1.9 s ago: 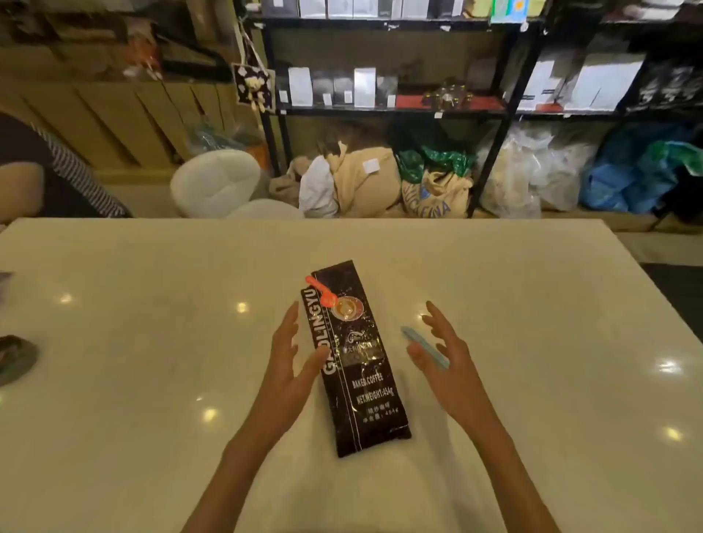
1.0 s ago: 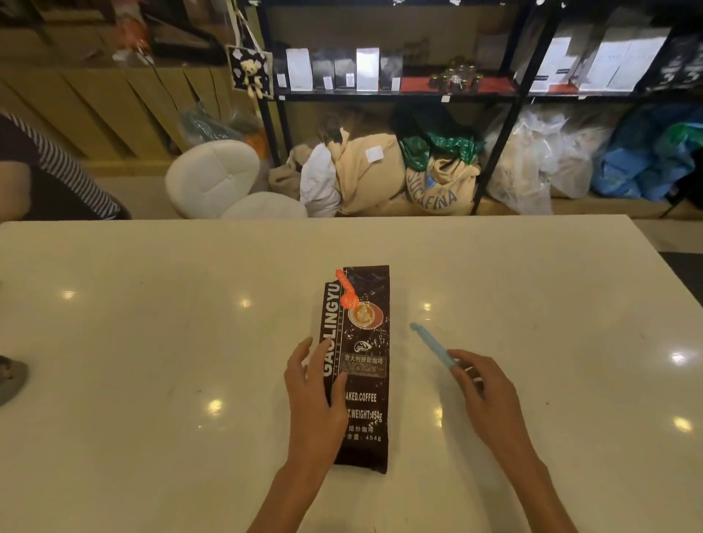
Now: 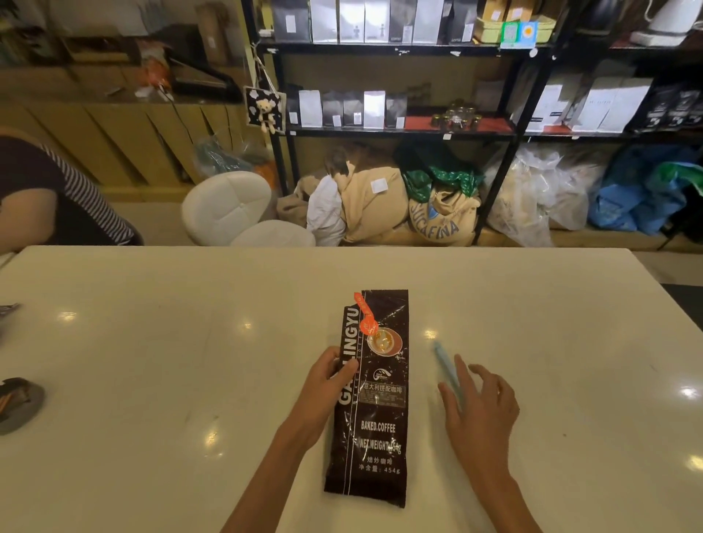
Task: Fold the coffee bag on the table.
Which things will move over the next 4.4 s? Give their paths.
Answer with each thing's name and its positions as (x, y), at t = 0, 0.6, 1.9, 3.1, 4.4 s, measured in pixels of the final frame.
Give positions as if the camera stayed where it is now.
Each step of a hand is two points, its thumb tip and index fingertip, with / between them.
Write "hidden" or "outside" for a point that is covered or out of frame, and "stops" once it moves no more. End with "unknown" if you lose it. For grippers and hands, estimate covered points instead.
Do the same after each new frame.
dark brown coffee bag: (371, 398) (366, 391) (393, 384) (385, 350) (381, 375)
left hand: (355, 361)/(360, 355) (360, 367)/(351, 337) (371, 333)/(358, 310) (340, 324)/(347, 299) (358, 352)/(359, 323)
right hand: (446, 392)/(457, 366) (389, 376)/(398, 351) (408, 356)/(403, 344) (407, 331)/(415, 326) (399, 342)/(403, 319)

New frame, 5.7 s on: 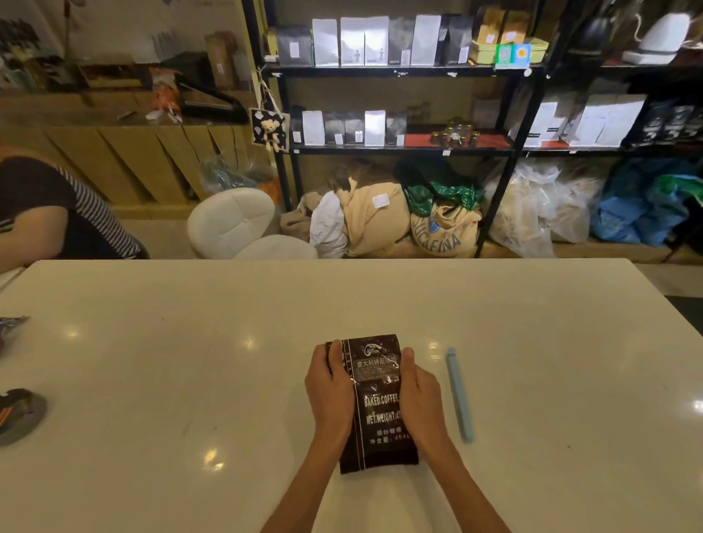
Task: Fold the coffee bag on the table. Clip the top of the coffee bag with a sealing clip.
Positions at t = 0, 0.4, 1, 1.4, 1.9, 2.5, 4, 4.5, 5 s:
light blue sealing clip: (459, 395) (455, 385) (388, 378) (383, 369) (394, 366) (458, 335) (375, 348) stops
left hand: (333, 344)/(346, 358) (337, 349)/(347, 341) (352, 346)/(358, 369) (354, 347)/(364, 362) (351, 341)/(358, 363) (362, 373)/(349, 325) (357, 345)/(351, 332) (349, 345)/(353, 342) (349, 344)/(351, 341)
right hand: (406, 352)/(385, 385) (452, 400)/(464, 390) (385, 390)/(380, 370) (392, 369)/(389, 368) (404, 367)/(405, 357) (496, 355)/(487, 346) (405, 347)/(412, 332) stops

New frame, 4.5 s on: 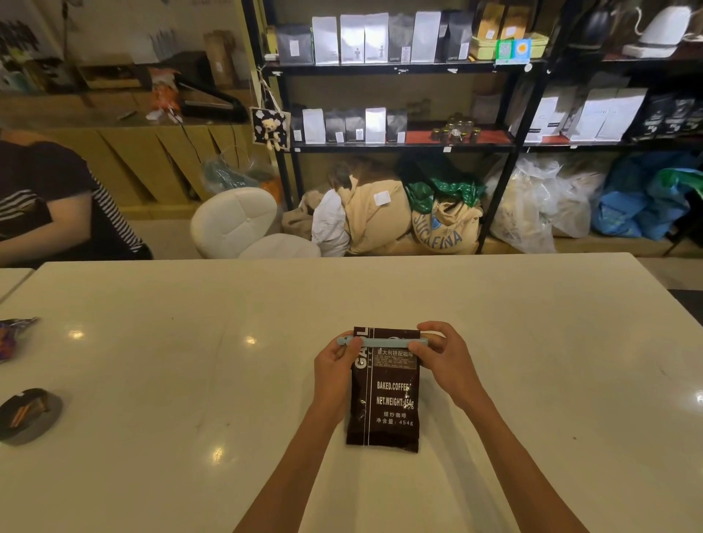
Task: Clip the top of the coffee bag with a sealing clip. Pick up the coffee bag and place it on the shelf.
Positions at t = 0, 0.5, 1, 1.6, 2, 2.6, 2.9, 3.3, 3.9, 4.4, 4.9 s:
dark brown coffee bag: (386, 389) (385, 389) (384, 382) (403, 373) (421, 359) (444, 363) (433, 360) (533, 372) outside outside outside
light blue sealing clip: (382, 343) (382, 343) (381, 336) (390, 321) (406, 308) (423, 298) (420, 297) (531, 311) outside outside outside
left hand: (358, 341)/(361, 338) (357, 341)/(359, 337) (355, 334)/(358, 333) (376, 330)/(382, 329) (387, 318)/(397, 317) (409, 333)/(416, 330) (399, 324)/(407, 325) (496, 332)/(504, 334) outside outside outside
right hand: (411, 343)/(418, 330) (411, 341)/(418, 330) (409, 335)/(417, 323) (443, 315)/(419, 326) (432, 332)/(429, 337) (471, 268)/(444, 286) (480, 277)/(447, 298) (612, 308)/(548, 311) outside outside outside

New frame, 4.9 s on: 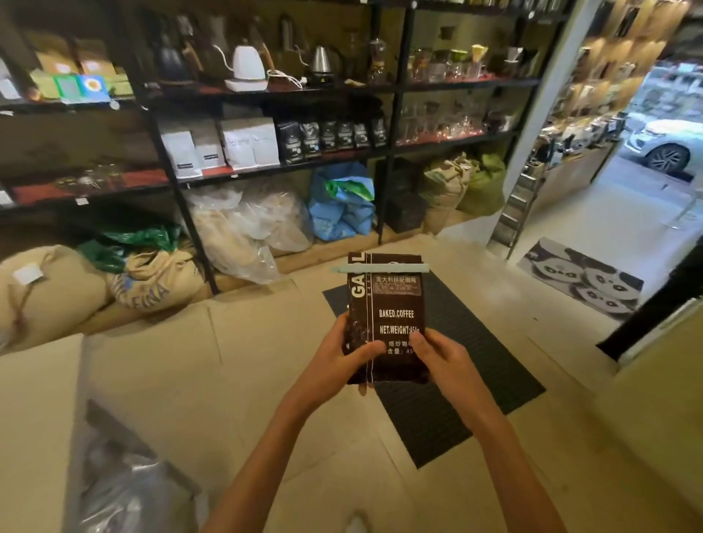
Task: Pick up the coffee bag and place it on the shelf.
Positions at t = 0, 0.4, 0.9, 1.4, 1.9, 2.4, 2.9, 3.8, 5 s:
dark brown coffee bag: (387, 318) (321, 197) (197, 143) (54, 129) outside outside (18, 165) (26, 181) (6, 180)
light blue sealing clip: (381, 268) (313, 163) (180, 114) (27, 106) outside outside (15, 153) (22, 169) outside
left hand: (386, 342)/(370, 308) (321, 213)/(309, 198) (192, 149)/(185, 146) (51, 132)/(36, 126) outside outside outside outside outside
right hand: (412, 334)/(401, 332) (337, 210)/(333, 196) (213, 149)/(207, 143) (69, 132)/(68, 134) outside outside (24, 167)/(24, 160) (34, 184)/(29, 176) outside

